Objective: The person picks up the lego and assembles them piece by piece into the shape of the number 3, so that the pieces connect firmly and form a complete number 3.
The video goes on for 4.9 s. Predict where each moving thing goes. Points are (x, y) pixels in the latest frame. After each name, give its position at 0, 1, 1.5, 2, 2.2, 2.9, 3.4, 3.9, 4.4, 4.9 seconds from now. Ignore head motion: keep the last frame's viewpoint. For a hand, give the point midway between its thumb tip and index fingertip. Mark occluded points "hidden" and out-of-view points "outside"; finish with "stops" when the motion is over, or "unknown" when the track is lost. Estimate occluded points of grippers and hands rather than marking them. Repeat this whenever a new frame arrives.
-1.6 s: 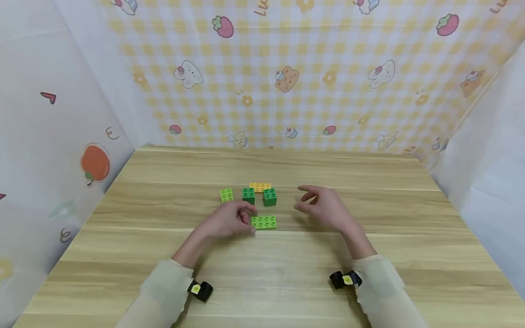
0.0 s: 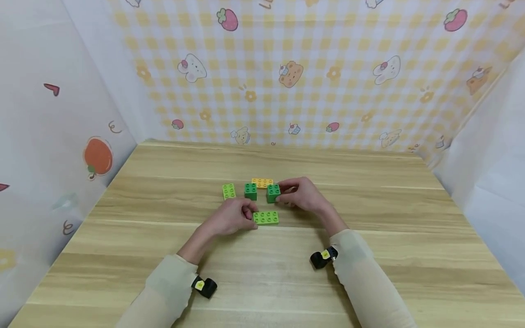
dark green square brick: (273, 193) (279, 203) (277, 205) (275, 207) (275, 207) (273, 207) stops
right hand: (273, 192) (280, 204) (279, 206) (276, 207) (276, 207) (274, 208) stops

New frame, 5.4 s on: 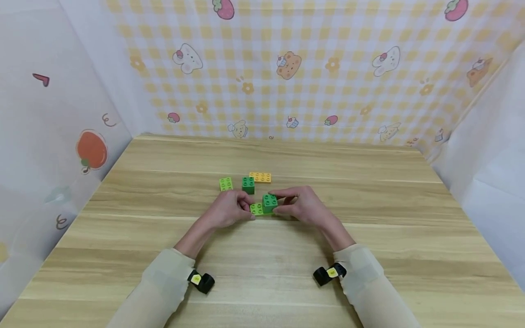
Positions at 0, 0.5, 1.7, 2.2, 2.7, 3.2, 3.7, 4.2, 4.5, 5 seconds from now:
left hand: (251, 213) (251, 214) (238, 200) (223, 189) (221, 190) (222, 195) (220, 194) (218, 192) (218, 189) (217, 184)

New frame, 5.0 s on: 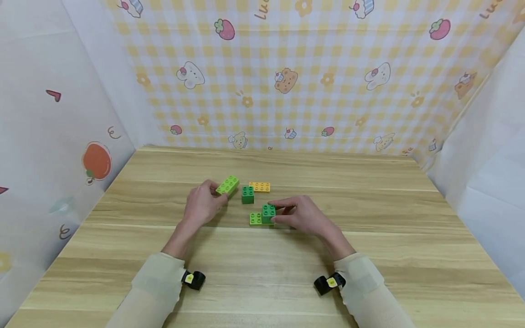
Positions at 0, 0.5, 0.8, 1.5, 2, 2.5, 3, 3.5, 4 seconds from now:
lime green long brick: (228, 186) (231, 181) (232, 180) (238, 180) (242, 182) (244, 183) (246, 185) (248, 187) (251, 190)
left hand: (217, 192) (220, 187) (222, 186) (227, 186) (230, 188) (232, 189) (234, 189) (236, 191) (239, 194)

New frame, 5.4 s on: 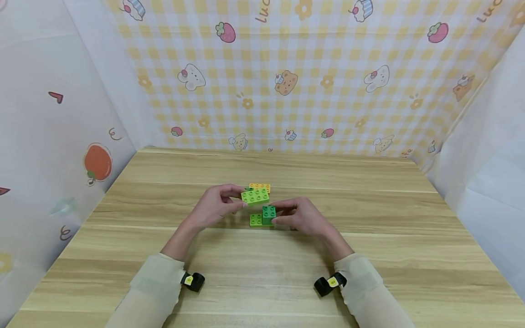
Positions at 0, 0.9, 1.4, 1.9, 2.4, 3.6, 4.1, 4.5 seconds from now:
lime green long brick: (255, 197) (257, 200) (258, 201) (259, 204) (260, 206) stops
left hand: (242, 199) (244, 202) (245, 204) (246, 205) (248, 208) stops

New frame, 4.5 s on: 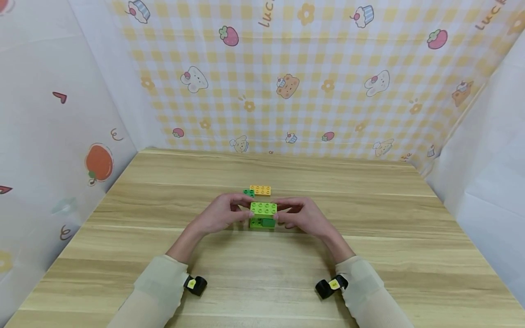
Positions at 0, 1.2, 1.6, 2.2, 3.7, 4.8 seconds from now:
left hand: (251, 209) (251, 211) (252, 211) (251, 212) (238, 197) (241, 196)

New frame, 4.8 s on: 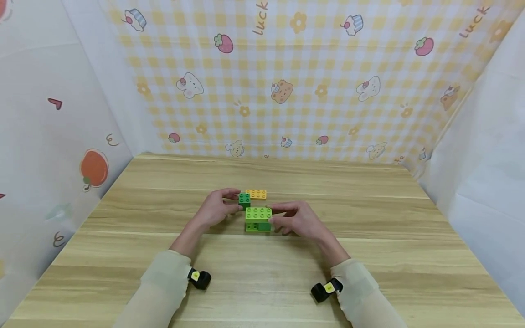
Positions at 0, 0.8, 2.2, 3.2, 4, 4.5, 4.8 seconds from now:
dark green square brick: (244, 200) (244, 201) (247, 196) (251, 195) stops
left hand: (237, 200) (238, 202) (241, 197) (245, 197) stops

